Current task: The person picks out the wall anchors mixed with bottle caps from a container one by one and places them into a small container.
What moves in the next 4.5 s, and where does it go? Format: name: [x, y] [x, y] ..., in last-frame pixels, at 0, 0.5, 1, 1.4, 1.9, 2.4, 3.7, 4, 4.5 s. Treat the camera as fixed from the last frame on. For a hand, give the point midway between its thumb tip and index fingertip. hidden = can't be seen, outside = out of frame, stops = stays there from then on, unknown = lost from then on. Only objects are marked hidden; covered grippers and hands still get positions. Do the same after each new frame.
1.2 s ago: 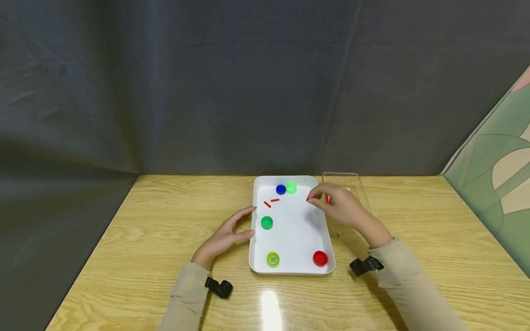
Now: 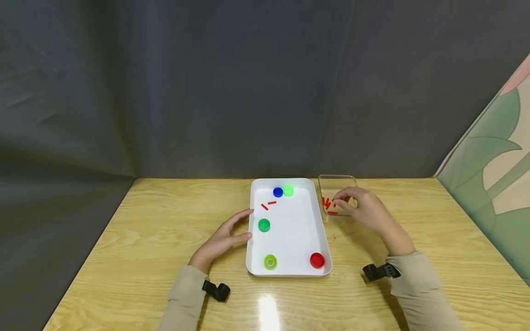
small red wall anchor: [333, 201] [334, 205] [333, 208] [333, 209] [332, 213] stops
right hand: [341, 202] [341, 207] [340, 209] [341, 208] [342, 206] [338, 204] [316, 191] [311, 189] [300, 186]

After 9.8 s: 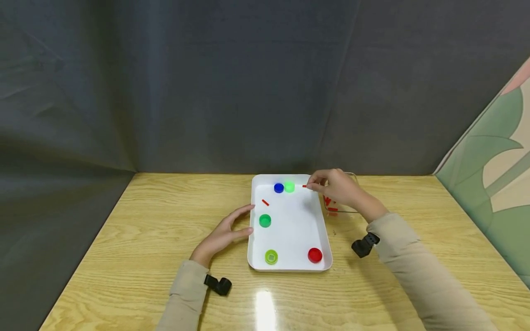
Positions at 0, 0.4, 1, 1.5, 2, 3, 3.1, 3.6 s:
small red wall anchor: [306, 186] [317, 185] [331, 189] [337, 196] [338, 200] [337, 209] stops
right hand: [314, 190] [327, 188] [340, 191] [345, 197] [345, 198] [336, 192] [333, 191] [320, 188]

